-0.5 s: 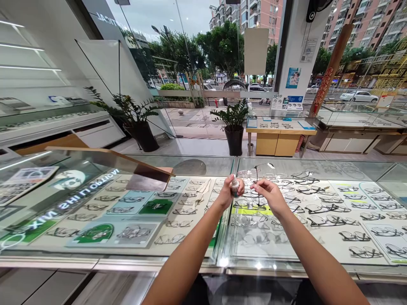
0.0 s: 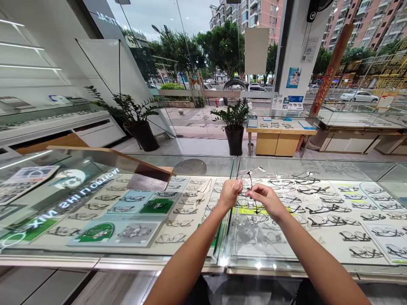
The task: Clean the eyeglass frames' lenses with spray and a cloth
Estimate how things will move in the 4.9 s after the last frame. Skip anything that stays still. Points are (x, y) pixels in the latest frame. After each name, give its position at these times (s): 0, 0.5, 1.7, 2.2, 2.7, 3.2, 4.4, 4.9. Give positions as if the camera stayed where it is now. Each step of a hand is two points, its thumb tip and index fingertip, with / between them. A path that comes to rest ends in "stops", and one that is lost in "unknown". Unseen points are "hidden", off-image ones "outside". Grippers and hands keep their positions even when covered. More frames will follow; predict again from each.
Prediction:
black thin-rimmed eyeglasses: (249, 192) (250, 192) (258, 181) (258, 182) (258, 182) (257, 183) (267, 177) (270, 149)
small white spray bottle: (236, 186) (236, 187) (207, 169) (193, 172) (196, 175) stops
beige cleaning cloth: (205, 191) (205, 191) (205, 191) (205, 191) (205, 191) (209, 188) (237, 191) (259, 162)
left hand: (242, 178)/(237, 195) (244, 180)/(236, 195) (214, 166)/(210, 172) (200, 177)/(196, 173) (198, 167)/(190, 163) (213, 188)/(215, 183) (230, 160)/(236, 163) (254, 141)/(254, 142)
right hand: (248, 192)/(251, 196) (249, 192)/(252, 194) (260, 182)/(262, 185) (259, 182)/(261, 185) (259, 182)/(261, 185) (257, 184)/(260, 187) (269, 176)/(269, 178) (269, 148)/(268, 152)

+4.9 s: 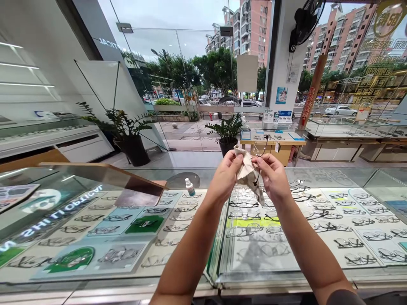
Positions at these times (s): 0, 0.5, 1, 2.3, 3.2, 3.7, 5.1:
black thin-rimmed eyeglasses: (259, 159) (263, 157) (263, 159) (261, 157) (262, 157) (260, 157) (244, 149)
beige cleaning cloth: (247, 169) (253, 175) (251, 181) (256, 177) (254, 175) (254, 175) (241, 169)
left hand: (245, 152)/(246, 153) (252, 161)/(249, 166) (259, 174)/(255, 175) (254, 163)/(257, 170) (261, 171)/(259, 177) (256, 163)/(254, 176) (247, 159)/(242, 164)

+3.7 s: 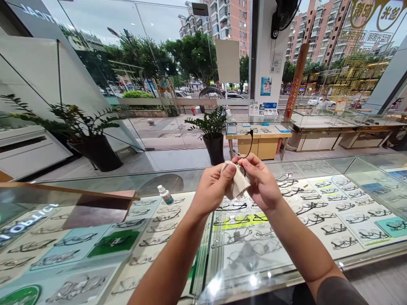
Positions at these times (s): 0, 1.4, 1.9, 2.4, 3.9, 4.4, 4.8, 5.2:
black thin-rimmed eyeglasses: (242, 157) (222, 148) (218, 144) (234, 149) (231, 178) (249, 166) (246, 176) (249, 181)
beige cleaning cloth: (236, 180) (221, 173) (217, 174) (234, 179) (229, 180) (198, 171) (215, 178) (214, 182)
left hand: (237, 165)/(238, 178) (226, 160)/(223, 166) (223, 161)/(220, 167) (241, 173)/(236, 175) (233, 168)/(226, 174) (206, 153)/(207, 165) (242, 181)/(230, 149) (240, 185)/(235, 154)

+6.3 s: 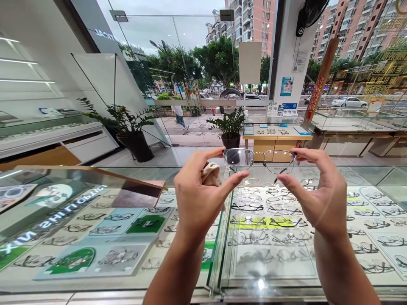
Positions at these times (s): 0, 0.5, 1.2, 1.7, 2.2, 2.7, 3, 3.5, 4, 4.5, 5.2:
beige cleaning cloth: (211, 175) (214, 175) (217, 175) (217, 175) (219, 176) (219, 176) (219, 176) (219, 174) (219, 174) (220, 173) (218, 176)
left hand: (247, 171)/(226, 151) (246, 169)/(228, 151) (247, 169)/(229, 151) (248, 168)/(230, 149) (249, 170)/(231, 151) (249, 170)/(230, 151) (250, 170)/(231, 150) (247, 167)/(232, 148) (246, 166)/(233, 147) (248, 166)/(233, 151) (250, 170)/(228, 152)
right hand: (277, 172)/(289, 151) (280, 168)/(293, 149) (285, 166)/(291, 148) (283, 167)/(292, 150) (286, 166)/(295, 151) (285, 166)/(292, 151) (284, 166)/(292, 152) (285, 167)/(300, 150) (285, 168)/(301, 150) (286, 167)/(300, 151) (282, 166)/(288, 150)

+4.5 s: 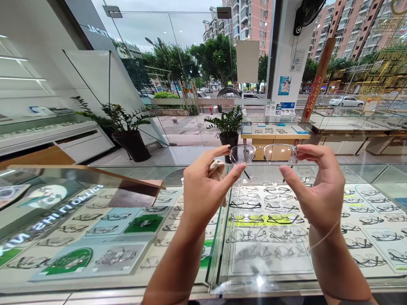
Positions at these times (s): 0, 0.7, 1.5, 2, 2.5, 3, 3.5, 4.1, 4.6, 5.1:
left hand: (245, 164)/(231, 149) (247, 167)/(226, 150) (246, 165)/(230, 147) (245, 165)/(233, 150) (245, 165)/(227, 150) (243, 165)/(224, 149) (244, 166)/(225, 147) (244, 166)/(226, 149) (245, 165)/(227, 147) (245, 159)/(223, 137)
right hand: (282, 165)/(295, 148) (279, 164)/(285, 148) (281, 166)/(295, 147) unknown

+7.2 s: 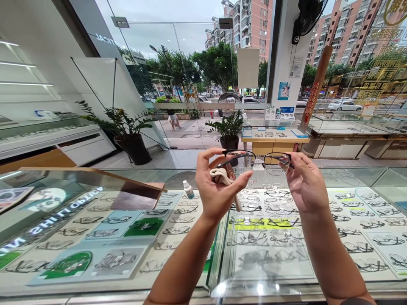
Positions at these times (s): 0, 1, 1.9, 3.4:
black thin-rimmed eyeglasses: (259, 160) (256, 161) (254, 192) (321, 204)
beige cleaning cloth: (223, 178) (228, 182) (238, 218) (231, 231)
left hand: (253, 172)/(224, 154) (243, 164)/(227, 151) (267, 169)/(265, 191) (248, 246)/(247, 227)
right hand: (293, 154)/(288, 155) (292, 159)/(285, 160) (261, 195)/(258, 189) (316, 209)/(315, 210)

